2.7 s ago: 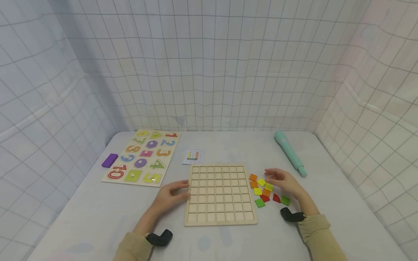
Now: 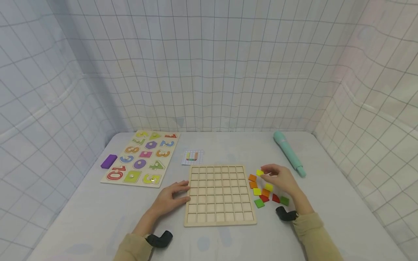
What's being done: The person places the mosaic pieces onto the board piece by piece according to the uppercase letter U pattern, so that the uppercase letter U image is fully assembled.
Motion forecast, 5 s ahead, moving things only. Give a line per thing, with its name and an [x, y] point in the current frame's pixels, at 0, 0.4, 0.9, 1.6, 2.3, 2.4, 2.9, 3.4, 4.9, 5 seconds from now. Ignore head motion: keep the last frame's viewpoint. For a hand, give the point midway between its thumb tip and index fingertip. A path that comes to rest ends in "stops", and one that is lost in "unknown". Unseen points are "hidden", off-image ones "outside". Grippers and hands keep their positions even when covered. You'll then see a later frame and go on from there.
yellow square tile: [260, 173] [243, 166] [217, 166] [202, 174] stops
right hand: [254, 172] [238, 165] [212, 165] [196, 173] [196, 175] [196, 175] [201, 169] [224, 165] [260, 170] [261, 171]

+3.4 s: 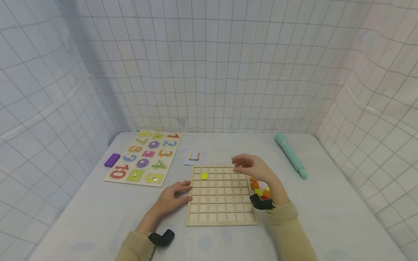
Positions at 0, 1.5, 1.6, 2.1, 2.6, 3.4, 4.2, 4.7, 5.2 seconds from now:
right hand: [226, 165] [262, 171] [263, 172] [264, 174] [263, 176] [264, 180] [265, 185] stops

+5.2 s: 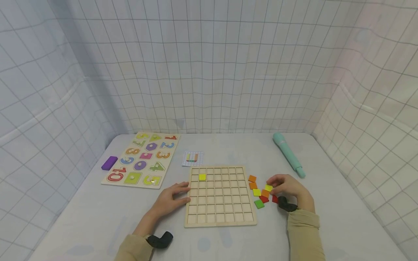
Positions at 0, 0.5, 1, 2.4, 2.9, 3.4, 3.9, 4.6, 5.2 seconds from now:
yellow square tile: [268, 188] [268, 186] [267, 184] [211, 177] [204, 183] stops
right hand: [262, 187] [261, 187] [261, 185] [205, 179] [197, 183] [197, 184] [197, 184] [201, 181] [224, 173]

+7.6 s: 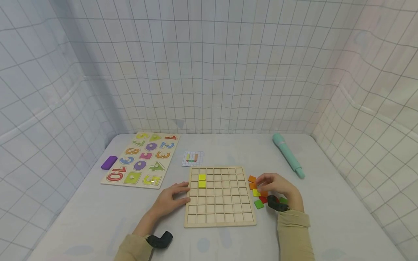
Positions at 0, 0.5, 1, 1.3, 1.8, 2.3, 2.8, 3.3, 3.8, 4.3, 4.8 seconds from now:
yellow square tile: [256, 193] [256, 193] [256, 193] [256, 192] [256, 191] [256, 189] [256, 188] [256, 187] [254, 183] [245, 175] [221, 177]
right hand: [250, 187] [251, 189] [250, 191] [250, 191] [249, 190] [249, 189] [250, 188] [250, 187] [248, 183] [238, 175] [215, 177]

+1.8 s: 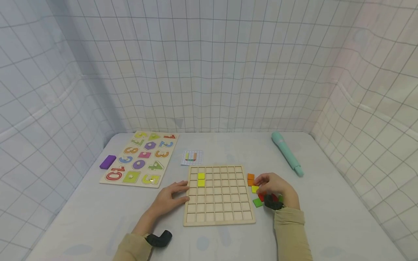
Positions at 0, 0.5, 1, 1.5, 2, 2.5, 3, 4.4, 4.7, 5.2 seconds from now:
yellow square tile: [255, 189] [255, 188] [255, 186] [255, 186] [253, 181] [244, 174] [221, 176] [201, 190] stops
right hand: [248, 188] [248, 188] [249, 186] [249, 186] [247, 181] [237, 174] [214, 176] [194, 189] stops

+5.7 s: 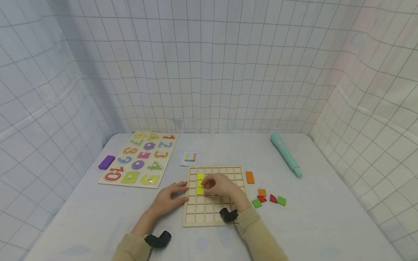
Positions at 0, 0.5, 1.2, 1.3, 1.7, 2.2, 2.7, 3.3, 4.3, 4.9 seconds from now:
right hand: [196, 189] [216, 179] [246, 182] [247, 183] [251, 191] [253, 196] stops

